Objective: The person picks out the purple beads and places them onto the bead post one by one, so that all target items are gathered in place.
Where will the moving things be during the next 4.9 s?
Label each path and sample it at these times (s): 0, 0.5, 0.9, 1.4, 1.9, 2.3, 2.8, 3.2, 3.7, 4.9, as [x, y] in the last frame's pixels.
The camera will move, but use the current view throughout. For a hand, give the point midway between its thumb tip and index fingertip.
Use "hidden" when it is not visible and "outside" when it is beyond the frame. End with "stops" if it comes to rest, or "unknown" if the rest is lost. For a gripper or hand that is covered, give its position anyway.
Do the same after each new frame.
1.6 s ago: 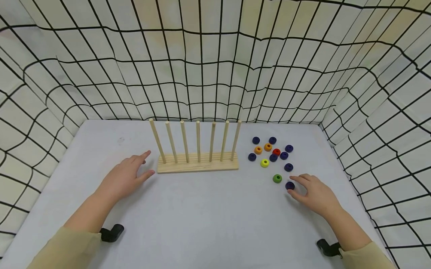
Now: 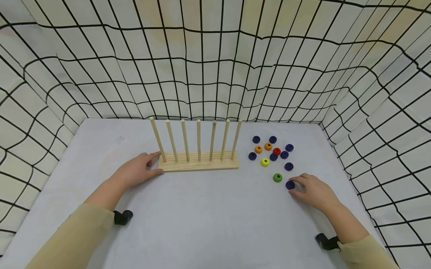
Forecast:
purple bead: [290, 185] [290, 184] [290, 183] [288, 180] [282, 175] [278, 172] [272, 168] [267, 164] [264, 157] [259, 146]
right hand: [281, 186] [281, 185] [281, 184] [279, 181] [272, 177] [268, 173] [264, 169] [259, 166] [255, 159] [250, 148]

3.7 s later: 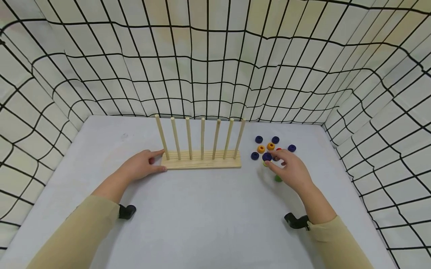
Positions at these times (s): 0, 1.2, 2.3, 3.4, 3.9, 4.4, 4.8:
purple bead: [267, 157] [262, 146] [261, 137] [254, 124] [251, 119] [249, 117] [247, 117]
right hand: [258, 159] [253, 147] [252, 137] [245, 124] [242, 120] [240, 118] [238, 119]

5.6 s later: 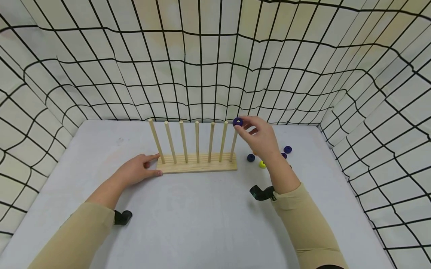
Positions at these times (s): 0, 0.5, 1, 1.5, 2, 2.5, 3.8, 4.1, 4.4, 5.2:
purple bead: [238, 123] [239, 123] [238, 123] [231, 159] stops
right hand: [228, 123] [229, 124] [229, 124] [233, 122] [238, 122] [247, 126] [264, 148] [266, 151] [271, 153] [280, 160]

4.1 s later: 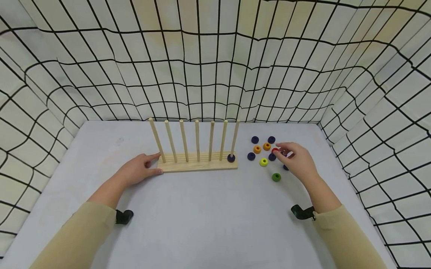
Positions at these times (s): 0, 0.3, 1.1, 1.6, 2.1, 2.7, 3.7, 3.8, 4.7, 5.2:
purple bead: [286, 167] [286, 167] [286, 167] [286, 167] [286, 167] [287, 166] [287, 165] [287, 164] [281, 160] [276, 156]
right hand: [266, 149] [271, 151] [280, 158] [280, 163] [278, 166] [278, 166] [278, 166] [278, 165] [272, 161] [267, 157]

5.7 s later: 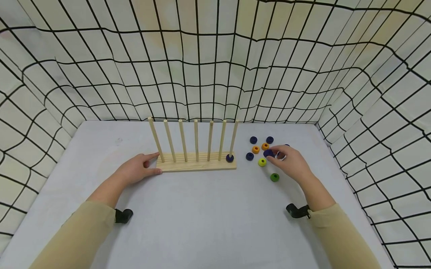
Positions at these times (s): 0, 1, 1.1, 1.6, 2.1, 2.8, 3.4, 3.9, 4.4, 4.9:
purple bead: [268, 154] [261, 145] [260, 145] [255, 143] [250, 140] [249, 133] [249, 127] [247, 123] [243, 119] [241, 119]
right hand: [260, 154] [252, 147] [251, 146] [246, 144] [241, 140] [241, 133] [240, 127] [239, 123] [235, 119] [233, 119]

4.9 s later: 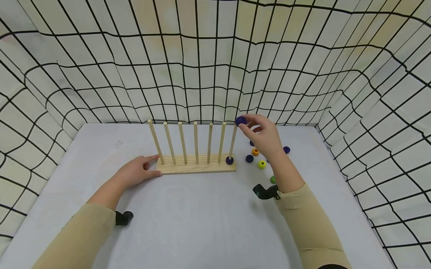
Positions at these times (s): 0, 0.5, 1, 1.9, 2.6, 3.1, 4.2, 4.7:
purple bead: [240, 121] [237, 122] [236, 124] [236, 124] [230, 157] stops
right hand: [232, 121] [228, 122] [227, 124] [228, 124] [232, 122] [238, 123] [251, 131] [256, 134]

